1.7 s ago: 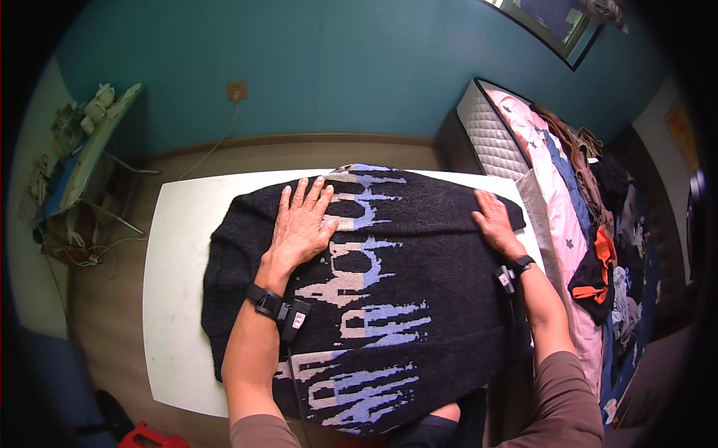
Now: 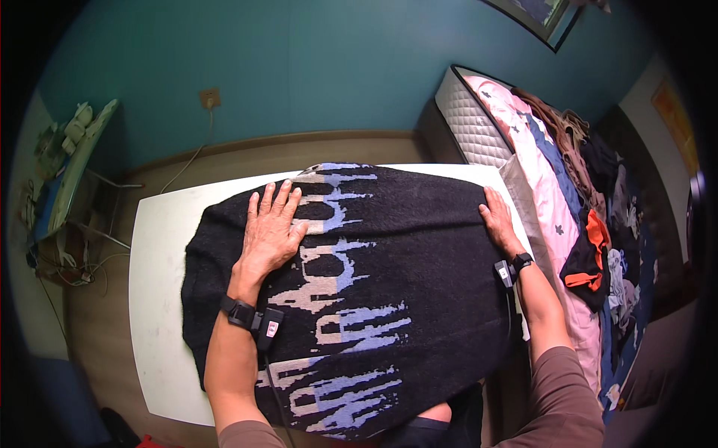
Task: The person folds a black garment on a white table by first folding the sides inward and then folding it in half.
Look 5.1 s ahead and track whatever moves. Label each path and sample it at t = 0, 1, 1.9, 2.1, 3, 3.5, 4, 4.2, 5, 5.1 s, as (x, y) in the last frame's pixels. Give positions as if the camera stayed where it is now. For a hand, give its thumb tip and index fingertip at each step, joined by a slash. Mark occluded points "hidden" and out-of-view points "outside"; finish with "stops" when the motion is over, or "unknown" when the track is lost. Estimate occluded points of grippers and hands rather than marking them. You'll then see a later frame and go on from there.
left hand: (302, 225)/(295, 191) (270, 221)/(275, 190) (322, 211)/(315, 181) (265, 209)/(248, 180) (337, 212)/(329, 180) (244, 206)/(222, 183) (328, 213)/(316, 184) (350, 214)/(344, 183) (291, 209)/(281, 182) (289, 208)/(279, 181)

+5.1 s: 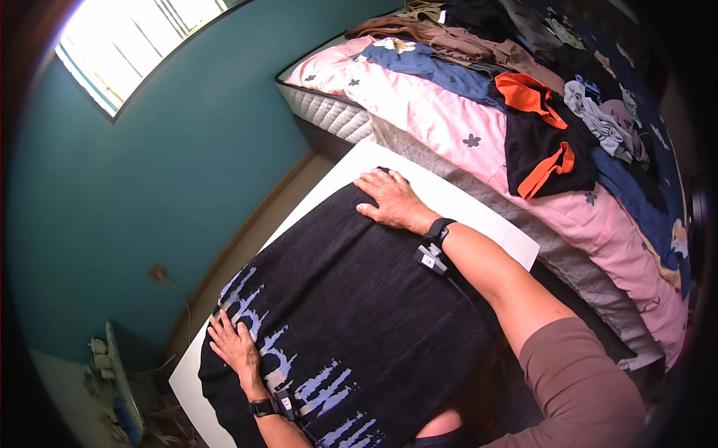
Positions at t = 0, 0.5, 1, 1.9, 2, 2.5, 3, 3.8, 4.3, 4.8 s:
left hand: (240, 325)/(221, 312) (251, 318)/(228, 306) (254, 316)/(230, 304) (246, 323)/(222, 309) (246, 321)/(224, 309) (307, 318)/(281, 300) (258, 360)/(230, 351) outside/(298, 447) outside outside
right hand: (361, 208)/(358, 181) (371, 200)/(367, 173) (297, 269)/(276, 243) (384, 198)/(376, 172) (385, 198)/(378, 173) (308, 322)/(289, 297) (401, 233)/(390, 206) (530, 398)/(521, 379) (529, 410)/(523, 391) (527, 422)/(525, 408)

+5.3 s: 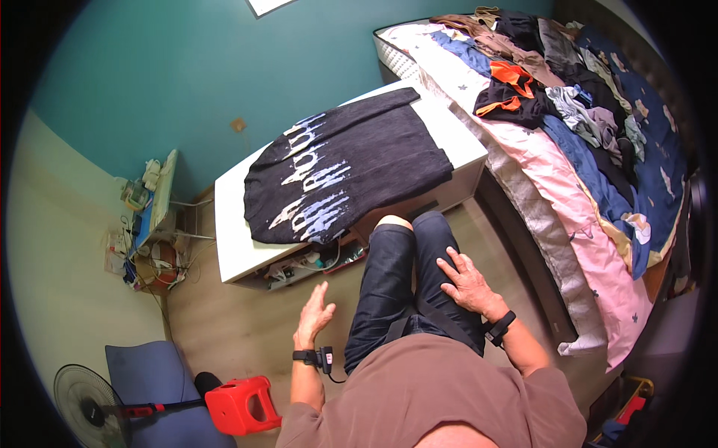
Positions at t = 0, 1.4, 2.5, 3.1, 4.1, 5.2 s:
black sweater with blue and white lettering: (340, 168) (347, 182) (349, 188) (347, 178) stops
left hand: (332, 307)/(324, 284) (300, 243)/(300, 237) (297, 210)/(291, 214) (352, 211)/(342, 191) (352, 205)/(340, 185) (317, 206)/(308, 190)
right hand: (444, 288)/(441, 261) (459, 183)/(451, 173) (447, 160)/(447, 156) (366, 208)/(362, 187) (367, 197)/(362, 175) (408, 167)/(409, 149)

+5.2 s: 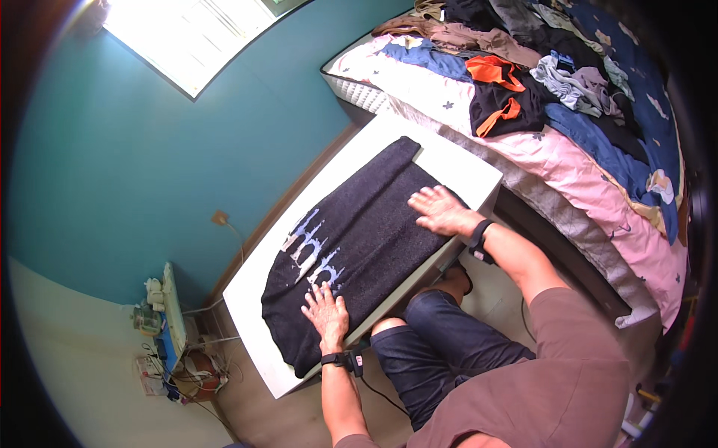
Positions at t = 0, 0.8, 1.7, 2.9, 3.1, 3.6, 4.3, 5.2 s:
left hand: (340, 298)/(322, 284) (349, 293)/(330, 278) (343, 299)/(324, 285) (384, 271)/(365, 251) (373, 282)/(356, 264) (354, 285)/(332, 273) (334, 299)/(315, 288) (340, 293)/(318, 283)
right hand: (420, 223)/(412, 201) (431, 221)/(422, 199) (443, 208)/(440, 188) (376, 264)/(365, 240) (388, 265)/(375, 244) (400, 235)/(395, 210) (421, 214)/(416, 194) (420, 213)/(415, 192)

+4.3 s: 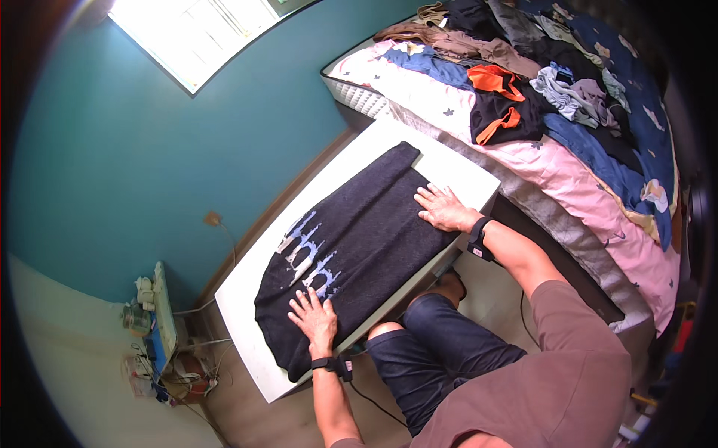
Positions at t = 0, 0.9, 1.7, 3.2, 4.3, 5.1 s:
black sweater with blue and white lettering: (352, 251) (352, 251) (352, 251) (352, 251) (368, 268) (371, 272)
left hand: (330, 301)/(310, 290) (335, 296)/(314, 285) (339, 291)/(317, 281) (315, 314)/(300, 303) (288, 273)/(272, 256) (300, 297)/(298, 274)
right hand: (419, 218)/(414, 199) (418, 217)/(414, 197) (414, 221)/(410, 200) (421, 216)/(415, 198) (382, 181)/(358, 164) (425, 197)/(412, 195)

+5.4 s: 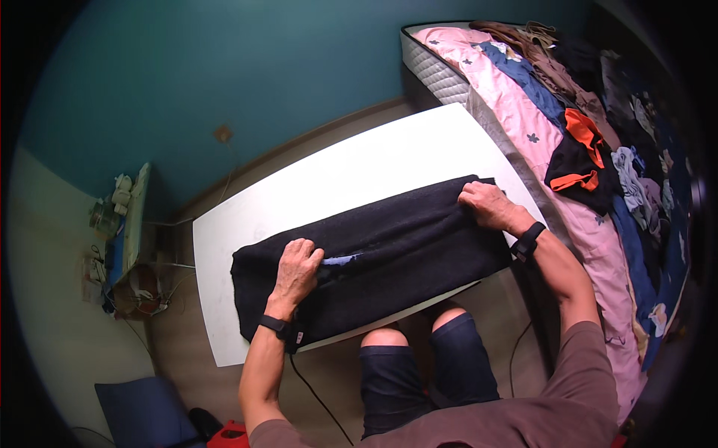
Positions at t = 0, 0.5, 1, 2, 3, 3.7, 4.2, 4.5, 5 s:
left hand: (310, 263)/(321, 253) (336, 255)/(336, 243) (331, 239)/(334, 235) (333, 262)/(337, 252) (314, 235)/(318, 224) (323, 266)/(331, 259) (325, 277)/(325, 261) (318, 269)/(321, 262) (333, 286)/(336, 277)
right hand: (477, 212)/(466, 205) (463, 221)/(454, 204) (456, 197)/(455, 192) (467, 214)/(463, 209) (476, 214)/(468, 205) (487, 209)/(478, 203) (492, 220)/(481, 213) stops

